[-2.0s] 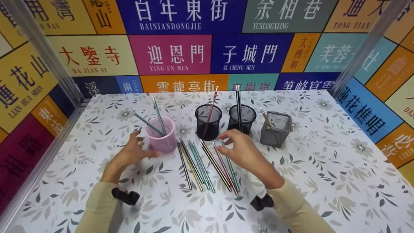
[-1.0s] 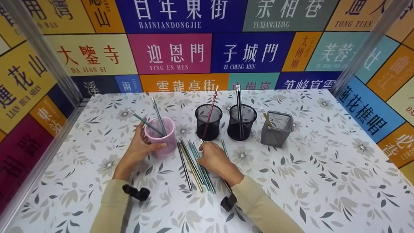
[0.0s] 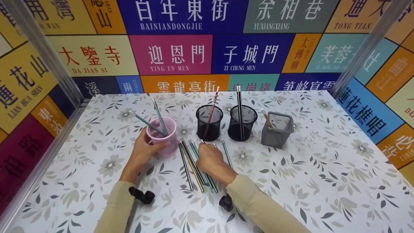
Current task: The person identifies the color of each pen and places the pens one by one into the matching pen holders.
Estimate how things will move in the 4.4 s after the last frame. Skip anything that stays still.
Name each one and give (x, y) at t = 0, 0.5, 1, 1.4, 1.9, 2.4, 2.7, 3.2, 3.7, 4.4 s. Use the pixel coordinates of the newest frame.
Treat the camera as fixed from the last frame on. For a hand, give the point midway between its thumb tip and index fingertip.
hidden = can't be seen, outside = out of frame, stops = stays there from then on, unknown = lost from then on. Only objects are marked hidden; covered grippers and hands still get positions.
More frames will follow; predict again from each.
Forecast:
teal pencil: (201, 166) (201, 165) (199, 162) (189, 135) (172, 119) (168, 110) (164, 104) (163, 115) (161, 121) (160, 123)
right hand: (206, 156) (204, 159) (202, 153) (189, 128) (175, 107) (172, 96) (169, 93) (166, 103) (163, 117) (162, 119)

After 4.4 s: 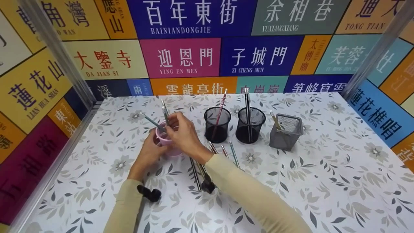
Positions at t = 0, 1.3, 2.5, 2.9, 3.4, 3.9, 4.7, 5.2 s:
teal pencil: (169, 125) (160, 127) stops
red striped pencil: (227, 157) (227, 157) (227, 157) (227, 157) (235, 171) (236, 171) (238, 167) (241, 153)
left hand: (172, 132) (179, 155) (211, 125) (214, 121) (214, 117) (221, 118) stops
right hand: (171, 121) (204, 140) (235, 152) (232, 154) (231, 157) (233, 160) (232, 154) (240, 136)

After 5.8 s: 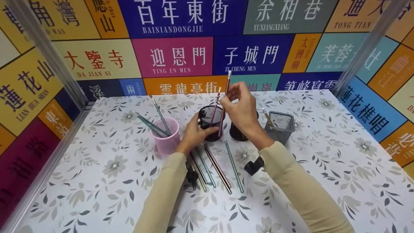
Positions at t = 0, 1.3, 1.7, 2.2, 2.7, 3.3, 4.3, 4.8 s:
red striped pencil: (224, 104) (213, 110) (212, 113) (208, 115) (204, 111) stops
left hand: (217, 117) (216, 118) (215, 117) (215, 117) (215, 118) (205, 131) (191, 160) (187, 160)
right hand: (230, 93) (219, 98) (216, 104) (216, 104) (221, 107) (242, 106) (250, 112) (249, 113)

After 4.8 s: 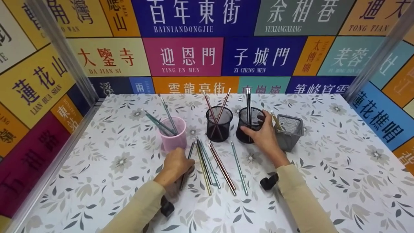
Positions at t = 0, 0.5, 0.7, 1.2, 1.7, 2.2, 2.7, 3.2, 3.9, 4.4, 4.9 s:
black striped pencil: (186, 166) (189, 168) (194, 166) (218, 149) (231, 125) (243, 104) (241, 95) (240, 102) (243, 115) stops
left hand: (193, 160) (195, 163) (202, 160) (224, 143) (238, 120) (250, 96) (247, 84) (245, 91) (249, 106) (249, 106) (248, 102)

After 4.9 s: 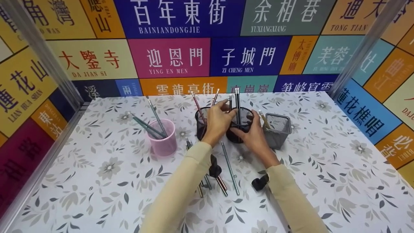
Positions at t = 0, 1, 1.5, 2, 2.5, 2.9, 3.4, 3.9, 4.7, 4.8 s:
left hand: (236, 101) (213, 111) (200, 126) (169, 141) (154, 134) (160, 131) (163, 128) (168, 129) stops
right hand: (247, 116) (253, 116) (250, 124) (240, 135) (234, 139) (232, 150) (231, 154) (233, 154) (223, 146) (219, 145)

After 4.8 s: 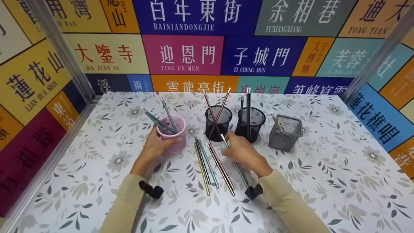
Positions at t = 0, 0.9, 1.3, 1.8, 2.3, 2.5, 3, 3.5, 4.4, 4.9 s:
teal pencil: (235, 162) (204, 135) (191, 111) (188, 102) (180, 118) (177, 121) (173, 121) (163, 120) stops
right hand: (228, 144) (202, 116) (199, 91) (198, 87) (185, 102) (181, 106) (177, 110) (186, 112) (209, 134) (210, 147)

